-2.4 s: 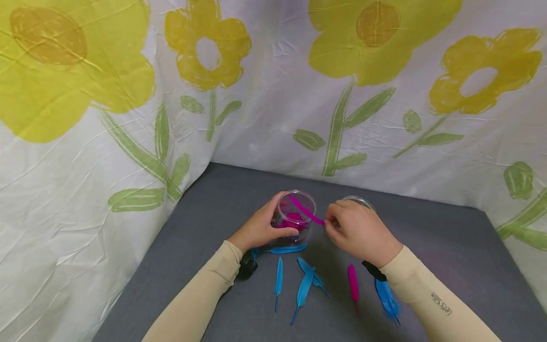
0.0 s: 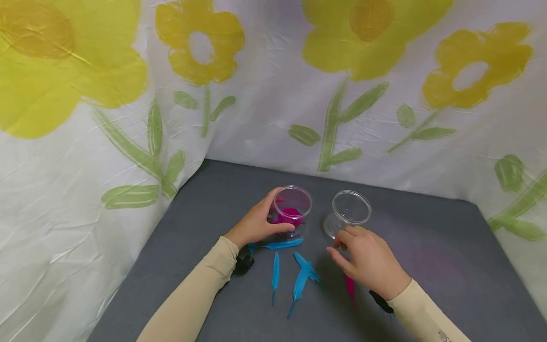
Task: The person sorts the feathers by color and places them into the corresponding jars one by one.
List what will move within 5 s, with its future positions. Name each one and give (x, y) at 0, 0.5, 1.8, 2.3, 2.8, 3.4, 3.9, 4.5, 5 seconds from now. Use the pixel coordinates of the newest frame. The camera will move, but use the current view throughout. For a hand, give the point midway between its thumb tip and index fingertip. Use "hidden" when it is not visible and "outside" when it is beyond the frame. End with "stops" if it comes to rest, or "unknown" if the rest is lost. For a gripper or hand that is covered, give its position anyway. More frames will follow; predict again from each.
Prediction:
magenta feather: (350, 286) (350, 286) (349, 278) (348, 277) (345, 278) (344, 273) (344, 268) (326, 219) (314, 204)
right hand: (328, 250) (350, 298) (356, 307) (354, 306) (358, 303) (355, 296) (357, 285) (352, 233) (334, 209)

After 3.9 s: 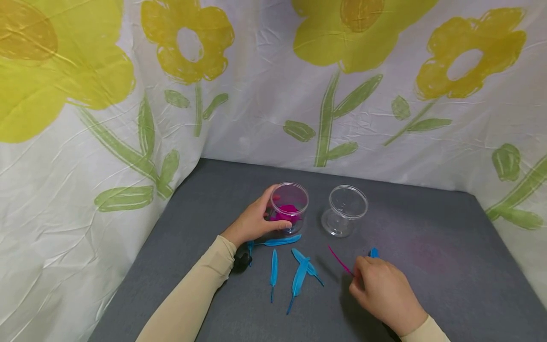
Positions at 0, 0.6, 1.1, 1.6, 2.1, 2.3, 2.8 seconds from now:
magenta feather: (342, 263) (321, 215) (308, 200) (291, 199) (277, 201) (275, 201) hidden
right hand: (354, 280) (348, 228) (330, 205) (314, 201) (291, 201) (286, 201) (330, 187)

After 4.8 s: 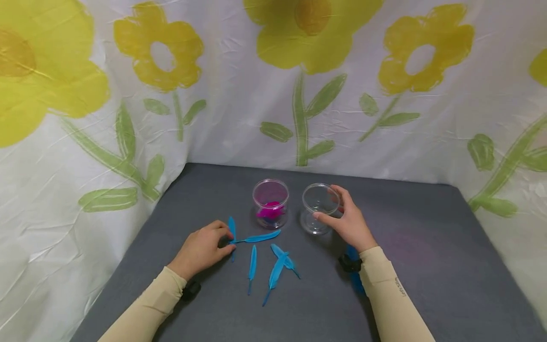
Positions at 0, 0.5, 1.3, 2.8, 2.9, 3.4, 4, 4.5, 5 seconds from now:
blue feather: (259, 237) (259, 238) (273, 228) (316, 196) (317, 199) (310, 207) stops
blue feather: (232, 233) (232, 233) (232, 233) (232, 233) (232, 233) (232, 233) (276, 249) (279, 254) (281, 249)
left hand: (228, 245) (231, 247) (245, 232) (298, 196) (301, 196) (286, 208) (277, 253) (278, 258) (285, 253)

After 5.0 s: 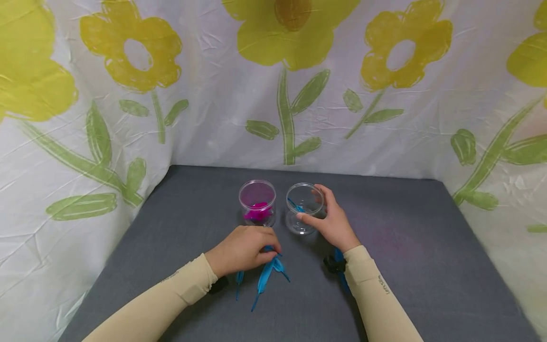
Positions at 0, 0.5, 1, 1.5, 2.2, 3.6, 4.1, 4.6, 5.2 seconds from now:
blue feather: (268, 250) (283, 210) (301, 195) (306, 197) hidden hidden hidden hidden hidden
blue feather: (263, 279) (263, 279) (263, 279) (263, 279) (263, 279) (267, 266) (257, 260) (272, 277) (288, 201)
left hand: (274, 254) (291, 217) (306, 183) (307, 184) (289, 204) (255, 290) (253, 287) (266, 270) (281, 196)

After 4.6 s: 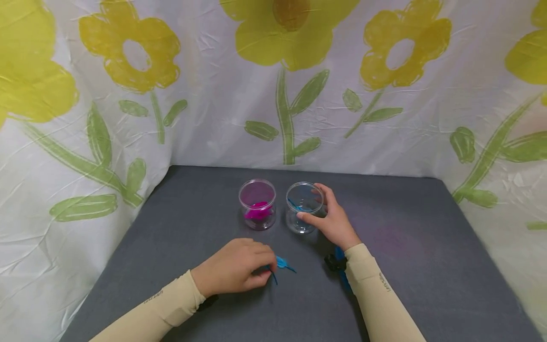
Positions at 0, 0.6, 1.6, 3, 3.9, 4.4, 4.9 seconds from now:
blue feather: (247, 267) (247, 267) (247, 267) (247, 267) (238, 273) (238, 252) (245, 290)
blue feather: (273, 276) (289, 200) (303, 196) hidden hidden hidden hidden
left hand: (267, 269) (282, 195) (296, 190) (257, 243) (237, 281) stops

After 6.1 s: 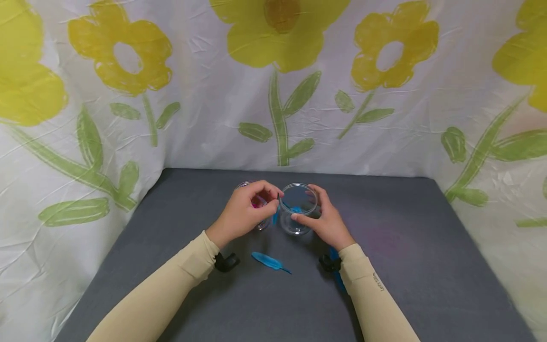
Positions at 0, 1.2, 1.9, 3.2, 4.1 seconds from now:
blue feather: (276, 214) (290, 202) hidden hidden hidden
left hand: (272, 202) (286, 190) (282, 194) (284, 264) (282, 271)

